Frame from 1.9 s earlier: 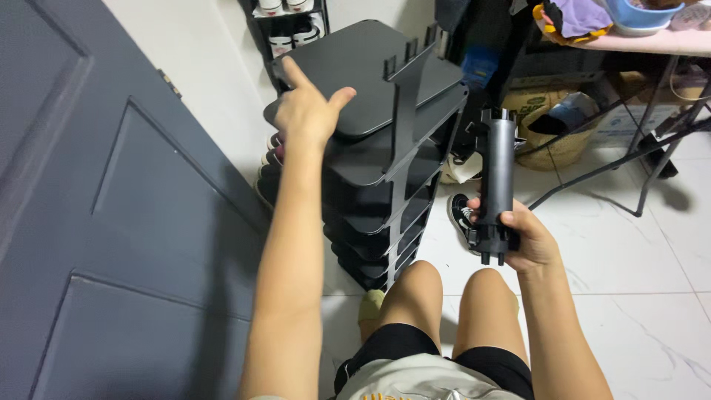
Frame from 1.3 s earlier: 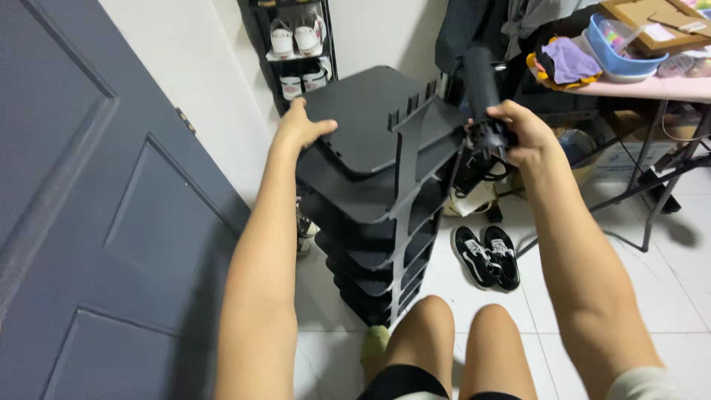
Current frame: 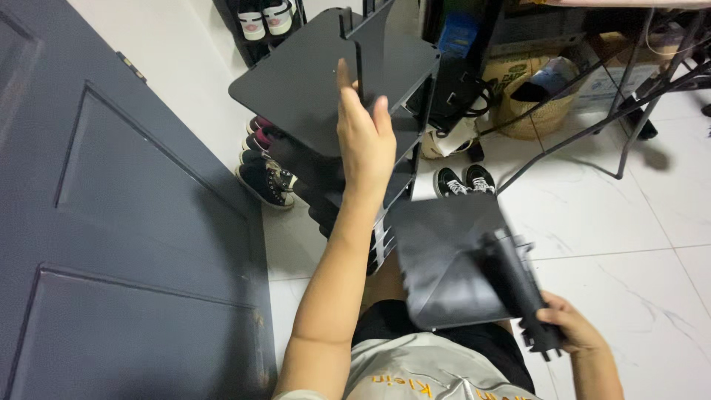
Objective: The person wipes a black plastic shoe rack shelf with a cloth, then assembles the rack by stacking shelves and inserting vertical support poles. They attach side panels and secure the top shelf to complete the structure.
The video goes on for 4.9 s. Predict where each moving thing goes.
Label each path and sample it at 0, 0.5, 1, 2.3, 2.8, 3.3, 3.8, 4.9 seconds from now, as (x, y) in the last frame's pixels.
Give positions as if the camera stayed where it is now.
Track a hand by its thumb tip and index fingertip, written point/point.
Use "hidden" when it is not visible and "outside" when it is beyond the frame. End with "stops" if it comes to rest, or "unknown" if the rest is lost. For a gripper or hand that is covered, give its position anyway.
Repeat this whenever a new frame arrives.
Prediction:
black plastic tiered shoe rack: (344, 133) (369, 127) (390, 105) (401, 89) (435, 111) (427, 118) (431, 113) (432, 108)
black square shelf panel: (458, 261) (427, 281) (422, 290) stops
black curved corner post: (522, 291) (489, 307) (473, 330) (514, 302) (479, 262) (446, 180) hidden (529, 77)
left hand: (383, 98)/(340, 63) (368, 51)/(331, 39) (316, 42)/(298, 10) (439, 117)/(428, 108) (411, 147)/(406, 144) (383, 171)/(383, 164) (390, 176)/(382, 159) (414, 151)/(377, 104)
right hand: (541, 313)/(523, 298) (507, 326)/(487, 314) (494, 353)/(469, 336) (540, 332)/(511, 310) (499, 290)/(474, 263) (451, 194)/(458, 163) (417, 170)/(430, 141) (473, 135)/(488, 117)

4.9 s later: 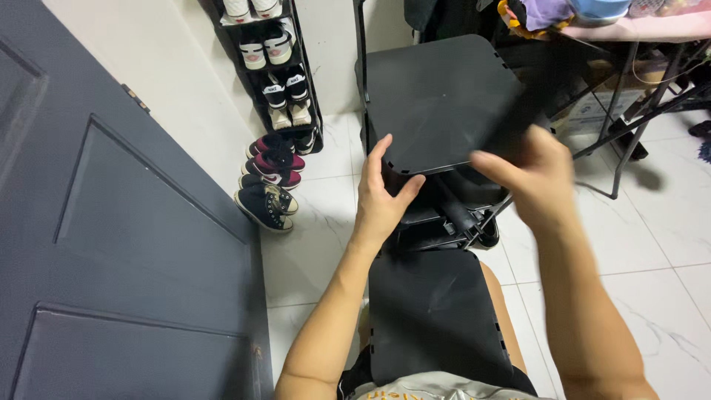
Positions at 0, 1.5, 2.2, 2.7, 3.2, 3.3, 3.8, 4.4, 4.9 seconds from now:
black plastic tiered shoe rack: (439, 139) (388, 155) (389, 148) (394, 141) (392, 142) (391, 142) (387, 137) (386, 141) (386, 134)
black curved corner post: (531, 111) (418, 115) (411, 111) (415, 109) (414, 124) (417, 124) (413, 125) (409, 126) (413, 122)
left hand: (423, 180)/(386, 136) (409, 188)/(385, 155) (382, 155)/(374, 184) (382, 149)/(393, 180) (378, 160)/(401, 173) (377, 161)/(407, 171) (374, 163)/(407, 177) (376, 158)/(408, 164) (378, 163)/(403, 175)
right hand: (481, 164)/(494, 147) (408, 169)/(399, 153) (432, 150)/(433, 195) (431, 145)/(433, 185) (431, 156)/(424, 189) (431, 157)/(423, 188) (428, 157)/(416, 184) (427, 154)/(400, 159) (428, 159)/(407, 163)

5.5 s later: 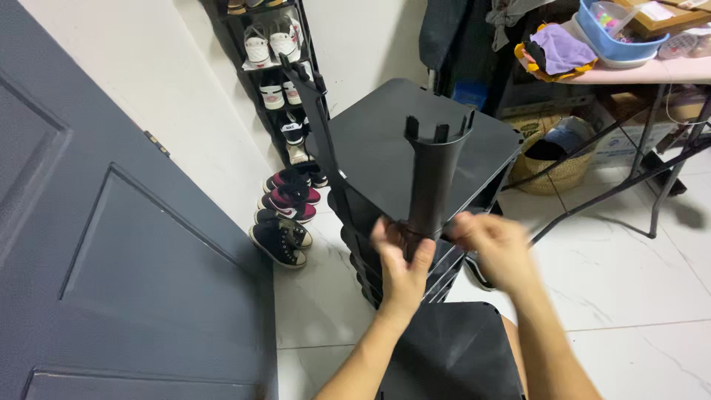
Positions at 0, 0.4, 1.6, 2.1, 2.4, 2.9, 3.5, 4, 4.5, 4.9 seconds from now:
black plastic tiered shoe rack: (405, 189) (411, 193) (408, 193) (416, 198) (416, 199) (416, 199) (418, 201) (417, 200) (414, 203) (418, 207)
black curved corner post: (432, 180) (445, 183) (433, 186) (437, 183) (434, 178) (438, 180) (442, 181) (437, 173) (449, 191) (450, 199)
left hand: (422, 240)/(404, 227) (444, 247)/(411, 208) (435, 244)/(419, 217) (453, 241)/(412, 208) (446, 234)/(415, 209) (447, 236)/(417, 212) (455, 235)/(403, 208) (459, 240)/(404, 205) (459, 246)/(418, 220) (456, 244)/(419, 221)
right hand: (467, 215)/(457, 227) (421, 193)/(415, 183) (402, 210)/(407, 203) (507, 211)/(507, 211) (498, 238)/(496, 237) (484, 237)/(482, 234) (410, 210)/(442, 180) (412, 202)/(439, 181) (433, 229)/(437, 217) (440, 229)/(439, 196)

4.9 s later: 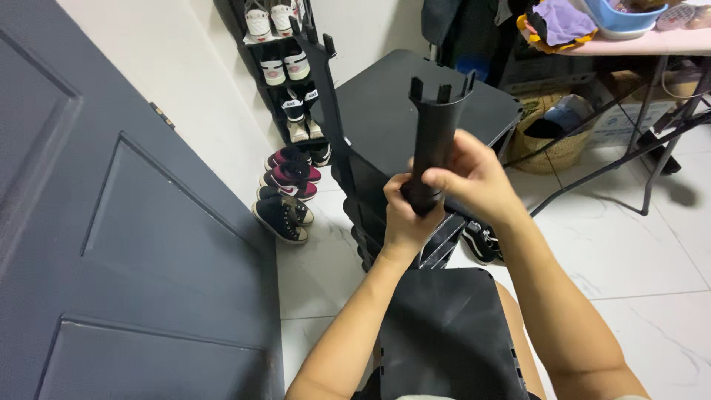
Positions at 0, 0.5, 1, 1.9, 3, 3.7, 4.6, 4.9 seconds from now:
black plastic tiered shoe rack: (405, 161) (408, 153) (407, 143) (441, 149) (398, 176) stops
black curved corner post: (433, 144) (439, 134) (438, 124) (394, 111) (307, 140) stops
black curved corner post: hidden hidden hidden (443, 201) (423, 243) (488, 218) (530, 110) (507, 107)
black flat ribbed side support: hidden hidden hidden hidden hidden (475, 214) (398, 136) (398, 136)
left hand: (442, 198)/(407, 176) (443, 199)/(408, 177) (454, 192)/(407, 171) (399, 177)/(377, 145) (393, 247)/(377, 233) (490, 256)/(468, 227) (443, 179)/(457, 147) (455, 194)/(467, 163)
right hand: (425, 176)/(424, 146) (408, 151)/(414, 142) (409, 147)/(417, 139) (467, 216)/(469, 218) (438, 253)/(433, 255) (476, 281)/(488, 238) (491, 155)/(510, 109) (477, 157)/(493, 109)

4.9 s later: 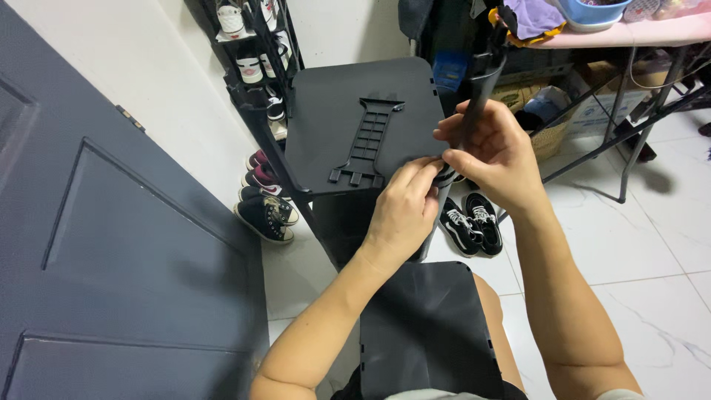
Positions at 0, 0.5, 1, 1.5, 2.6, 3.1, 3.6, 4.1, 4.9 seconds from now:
black plastic tiered shoe rack: (364, 172) (364, 172) (371, 162) (377, 149) (363, 182) (370, 179) (376, 157) (371, 155) (344, 145)
black curved corner post: (475, 106) (459, 116) (464, 117) (471, 117) (460, 128) (460, 121) (421, 110) (371, 118) (352, 114)
left hand: (429, 192)/(439, 162) (435, 195)/(437, 169) (434, 195)/(438, 166) (435, 190)/(439, 169) (390, 221)/(393, 208) (424, 177)/(430, 184) (391, 155)/(401, 156) (358, 153)/(377, 165) (334, 153)/(341, 162)
right hand: (448, 156)/(461, 108) (440, 163)/(453, 120) (447, 136)/(450, 101) (447, 137)/(463, 109) (449, 147)/(457, 111) (466, 158)/(445, 170) (441, 157)/(427, 167) (394, 144)/(403, 180) (373, 143)/(370, 162)

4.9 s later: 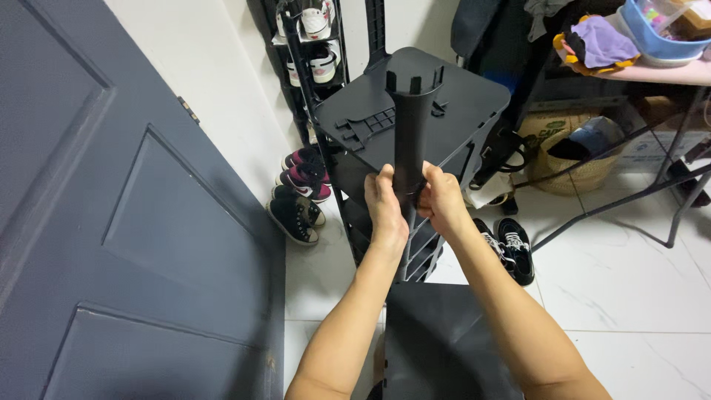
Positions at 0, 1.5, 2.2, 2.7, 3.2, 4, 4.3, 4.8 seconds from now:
black plastic tiered shoe rack: (400, 161) (413, 198) (403, 208) stops
black curved corner post: (411, 131) (335, 152) (317, 156) stops
black flat ribbed side support: (381, 122) (447, 114) (487, 137) (468, 141) (467, 141) (466, 151) stops
left hand: (385, 167)/(389, 176) (361, 211)/(332, 172) (354, 226)/(320, 199) (433, 195)/(439, 180) (430, 197)/(437, 184) (433, 214)/(434, 196) stops
right hand: (426, 162)/(421, 181) (467, 142)/(452, 119) (463, 179)/(467, 156) (454, 180)/(454, 153) (451, 182)/(451, 157) (461, 168)/(454, 131) (456, 160)/(465, 144) (457, 168)/(460, 142)

